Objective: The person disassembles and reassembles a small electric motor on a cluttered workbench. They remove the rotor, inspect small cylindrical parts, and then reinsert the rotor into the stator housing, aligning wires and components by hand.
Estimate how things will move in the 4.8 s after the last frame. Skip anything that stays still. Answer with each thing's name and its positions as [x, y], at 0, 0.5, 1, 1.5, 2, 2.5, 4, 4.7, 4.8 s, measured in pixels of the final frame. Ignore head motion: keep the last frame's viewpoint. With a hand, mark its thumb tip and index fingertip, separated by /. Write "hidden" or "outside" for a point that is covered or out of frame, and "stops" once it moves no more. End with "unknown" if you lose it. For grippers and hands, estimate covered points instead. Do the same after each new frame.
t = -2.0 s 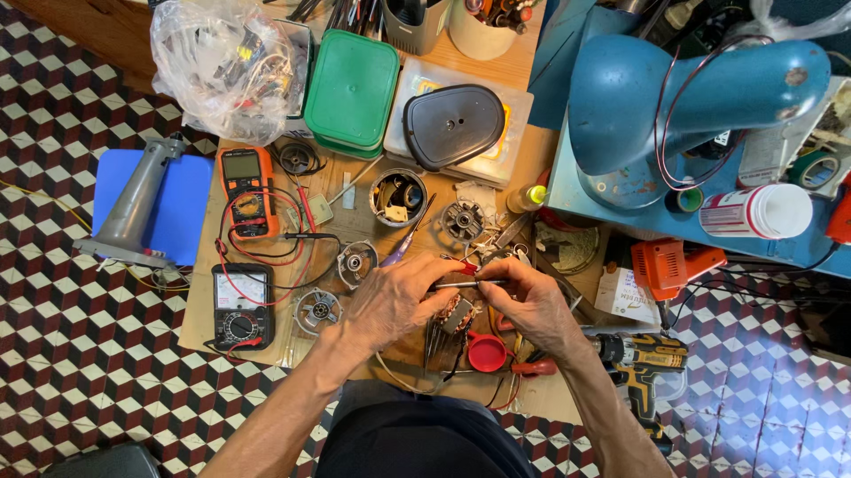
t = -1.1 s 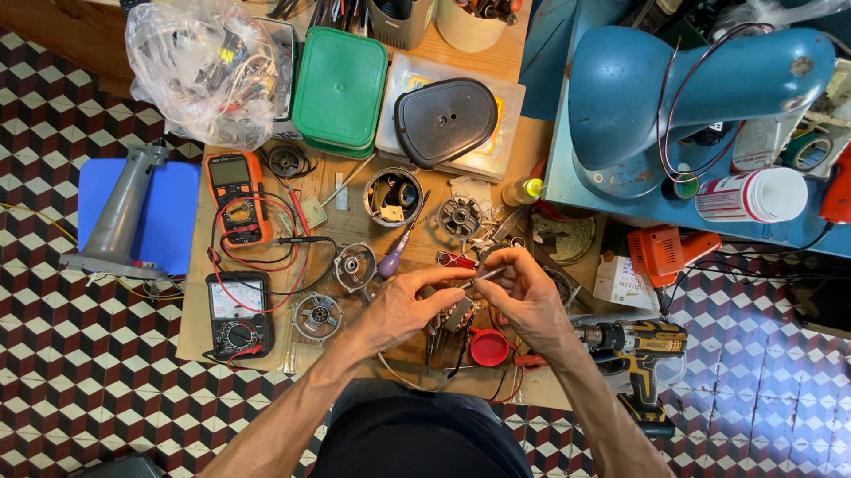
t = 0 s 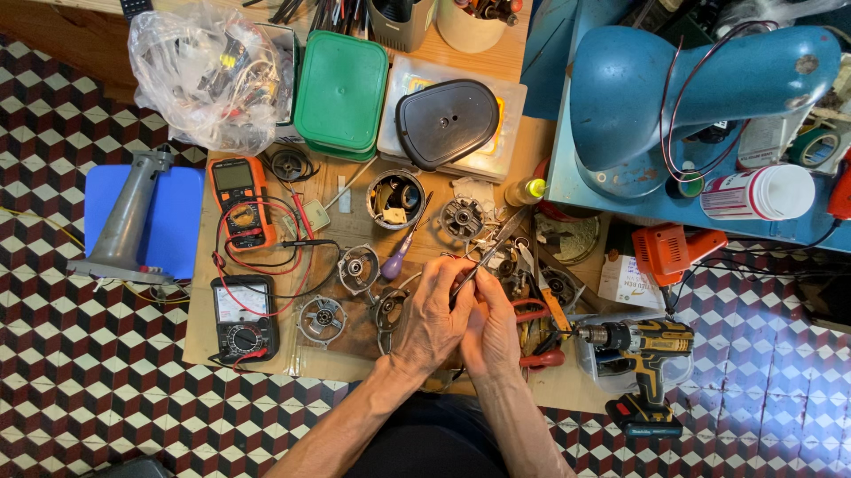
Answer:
metal rotor with shaft: [465, 279] [463, 282] [460, 290] [460, 294] [466, 309] [456, 301] [390, 302] [388, 291] [388, 287]
left hand: [472, 286]/[468, 263] [468, 285]/[465, 262] [468, 295]/[456, 269] [459, 316]/[447, 283] [447, 305]/[460, 296] [457, 325]/[452, 288] [372, 305]/[380, 296] [370, 294]/[379, 285] [370, 290]/[379, 281]
right hand: [485, 272]/[476, 267] [487, 275]/[478, 266] [498, 278]/[485, 264] [513, 260]/[498, 260] [519, 268]/[507, 262] [508, 270]/[499, 277] [505, 230]/[510, 222] [479, 194]/[491, 206] [480, 198]/[491, 208]

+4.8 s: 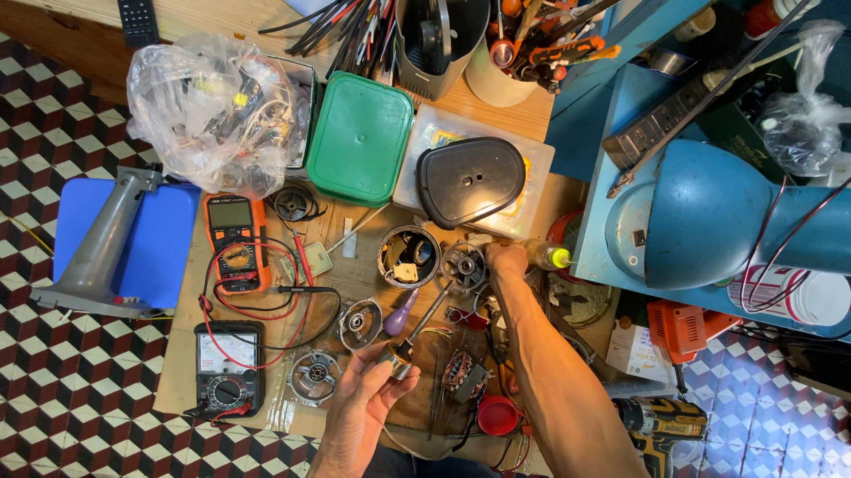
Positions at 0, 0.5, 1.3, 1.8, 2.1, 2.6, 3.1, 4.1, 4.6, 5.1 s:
metal rotor with shaft: [400, 358] [407, 347] [446, 409] [447, 414] [443, 393] [473, 381] [478, 384] [522, 412] [442, 418] [432, 398]
white cleaning rag: [484, 243] [513, 309] [466, 399] [513, 435] [521, 371] [466, 374] [455, 371] [444, 272] [432, 278] [432, 278]
left hand: [383, 365]/[390, 349] [406, 360]/[399, 332] [443, 399]/[448, 385] [437, 416]/[440, 391] [420, 388]/[440, 378] [476, 420]/[444, 362] [456, 394]/[458, 382] [441, 286]/[439, 270] [381, 383]/[352, 360] [381, 364]/[364, 340]
right hand: [490, 244]/[500, 255] [518, 312]/[528, 298] [473, 419]/[478, 406] [507, 421]/[505, 413] [539, 353]/[531, 345] [462, 387]/[454, 362] [485, 391]/[472, 364] [525, 416]/[514, 390] [429, 430]/[445, 408] [419, 411]/[439, 387]

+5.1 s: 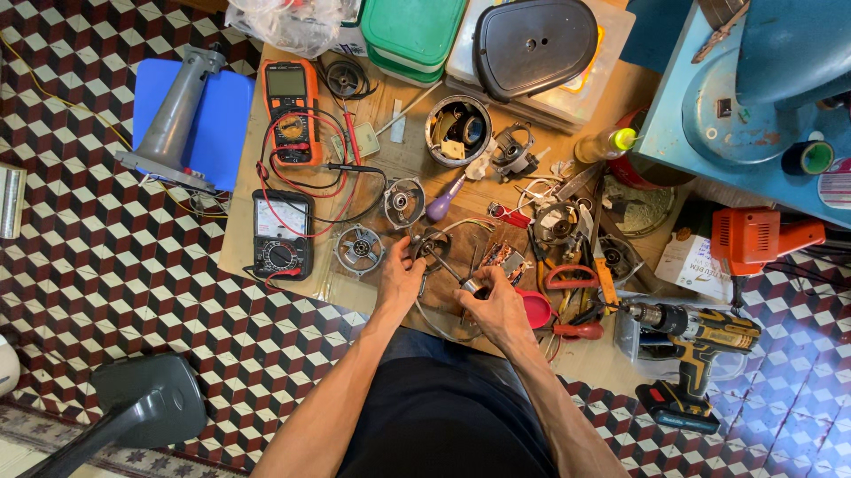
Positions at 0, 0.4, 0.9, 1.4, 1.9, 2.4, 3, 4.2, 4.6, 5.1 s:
metal rotor with shaft: [471, 285] [472, 283] [509, 284] [507, 293] [487, 289] [485, 269] [484, 232] [464, 231] [472, 242] [467, 247]
dark metal motor end cover with pin: [429, 247] [430, 247] [426, 272] [446, 339] [428, 339] [452, 309] [538, 230] [515, 223] [495, 237] [473, 236]
stator with copper windings and wires: [505, 264] [505, 264] [505, 264] [505, 264] [505, 264] [505, 264] [505, 264] [526, 276] [526, 276] [491, 263]
left hand: [421, 261]/[406, 238] [424, 263]/[411, 246] [437, 260]/[414, 233] [421, 258]/[435, 244] [439, 247]/[453, 249] [442, 222]/[462, 234] [461, 195]/[484, 213] [452, 201]/[459, 220] [468, 214]/[468, 218] [464, 220]/[463, 222]
right hand: [458, 293]/[478, 279] [462, 298]/[479, 265] [504, 294]/[508, 273] [518, 284]/[506, 283] [486, 297]/[494, 275] [477, 290]/[495, 254] [589, 257]/[568, 256] [513, 302]/[551, 260] [506, 298]/[550, 253] [488, 291]/[519, 238]

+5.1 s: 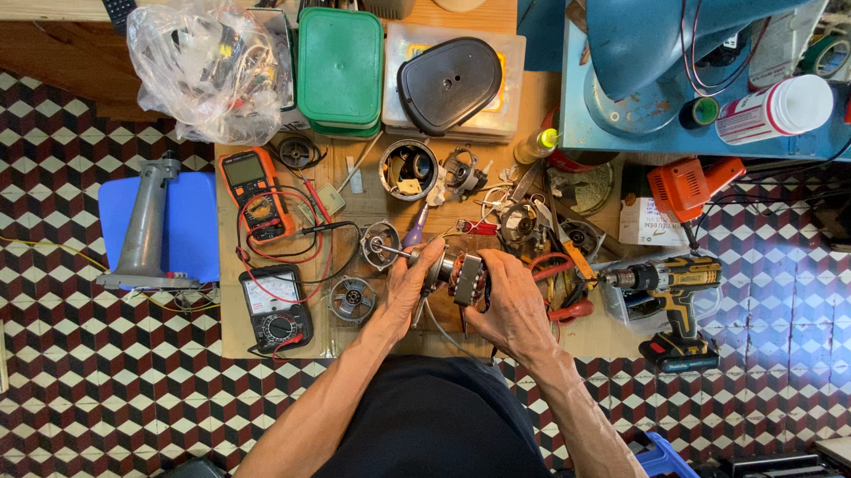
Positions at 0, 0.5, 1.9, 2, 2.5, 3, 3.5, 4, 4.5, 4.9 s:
dark metal motor end cover with pin: [433, 268] [436, 274] [426, 284] [423, 284] [440, 281] [447, 284] [406, 297] [389, 301] [436, 278] [448, 293]
stator with copper windings and wires: [468, 279] [458, 275] [440, 278] [435, 278] [461, 276] [465, 280] [423, 295] [407, 300] [454, 279] [467, 295]
white plastic jar with red label: [774, 110] [774, 110] [774, 110] [774, 110] [774, 110] [774, 110] [774, 110] [774, 110] [774, 110] [798, 112]
left hand: [434, 248]/[436, 248] [441, 253]/[444, 251] [426, 249]/[449, 257] [423, 250]/[447, 252] [430, 243]/[464, 260] [438, 248]/[467, 268] [390, 269]/[421, 281] [365, 273]/[404, 278] [418, 254]/[443, 263] [442, 286]/[442, 288]
right hand: [474, 304]/[486, 250] [462, 301]/[475, 247] [442, 308]/[452, 241] [430, 312]/[446, 241] [496, 293]/[503, 272] [473, 286]/[476, 274] [426, 300]/[431, 293] [503, 314]/[515, 294] [732, 194]/[738, 182] [742, 124]/[818, 115]

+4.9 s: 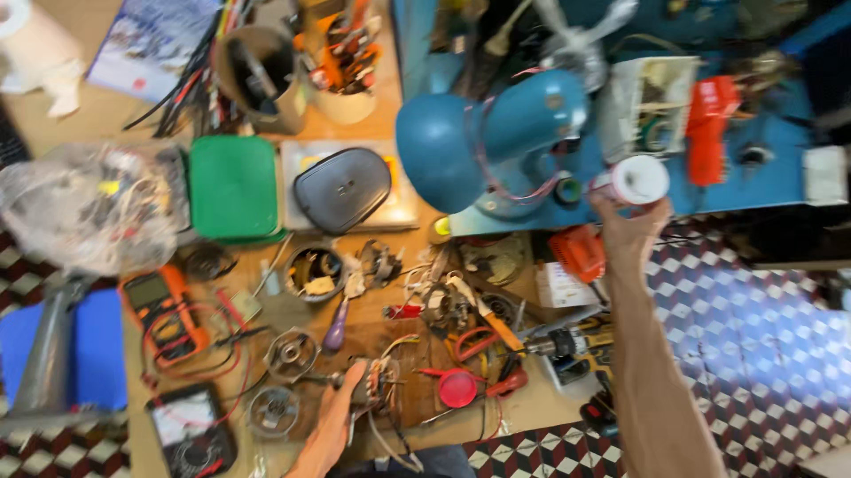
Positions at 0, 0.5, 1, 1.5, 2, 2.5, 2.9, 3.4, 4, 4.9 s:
dark metal motor end cover with pin: [354, 385] [326, 388] [326, 384] [334, 396] stops
stator with copper windings and wires: [374, 384] [343, 380] [342, 374] [348, 385] stops
white plastic jar with red label: [630, 182] [640, 234] [478, 392] [473, 395] [472, 413] [477, 404] [487, 414] [524, 391] [504, 378] [448, 386]
handful of small bushings and spacers: hidden hidden [473, 397] [473, 397] [471, 414] [473, 400] [486, 405] [523, 383] [501, 366] [425, 369]
left hand: [353, 374]/[359, 373] [341, 376]/[347, 375] [348, 364]/[345, 371] [320, 382]/[326, 390] [394, 363]/[438, 346] [372, 382]/[411, 358] [399, 363]/[436, 343] [399, 362]/[437, 340] [395, 363]/[423, 340] [395, 325]/[437, 310]
right hand: [592, 194]/[651, 181] [590, 238]/[647, 226] [448, 418]/[488, 372] [462, 419]/[475, 367] [463, 455]/[477, 385] [450, 423]/[482, 361] [483, 437]/[494, 377] [489, 402]/[544, 354] [484, 383]/[516, 339] [477, 399]/[458, 344]

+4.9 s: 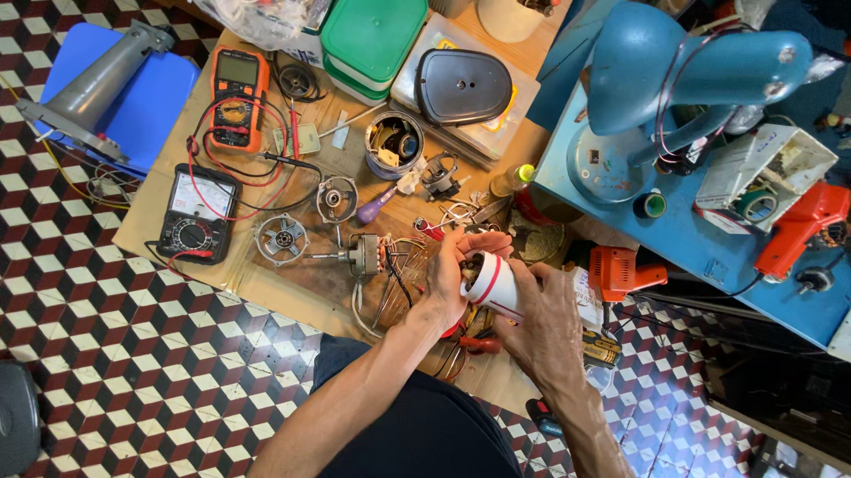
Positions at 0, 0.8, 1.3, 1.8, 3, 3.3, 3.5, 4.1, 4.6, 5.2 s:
white plastic jar with red label: [496, 284] [500, 287] [515, 287] [537, 288] [714, 231] stops
handful of small bushings and spacers: [472, 270] [479, 263] [486, 259] [485, 248] stops
left hand: [459, 226]/[501, 234] [454, 218]/[491, 224] [464, 220]/[497, 224] [475, 217]/[500, 221] [475, 213]/[510, 207] [471, 221]/[509, 216] [468, 222]/[504, 220] stops
right hand: [502, 320]/[516, 261] [493, 316]/[523, 263] [496, 317]/[534, 269] [505, 306]/[543, 272] [637, 268]/[670, 265] [511, 258]/[519, 240] [504, 256]/[509, 246] [499, 263]/[504, 247] [497, 261]/[501, 249] [507, 256]/[510, 249]

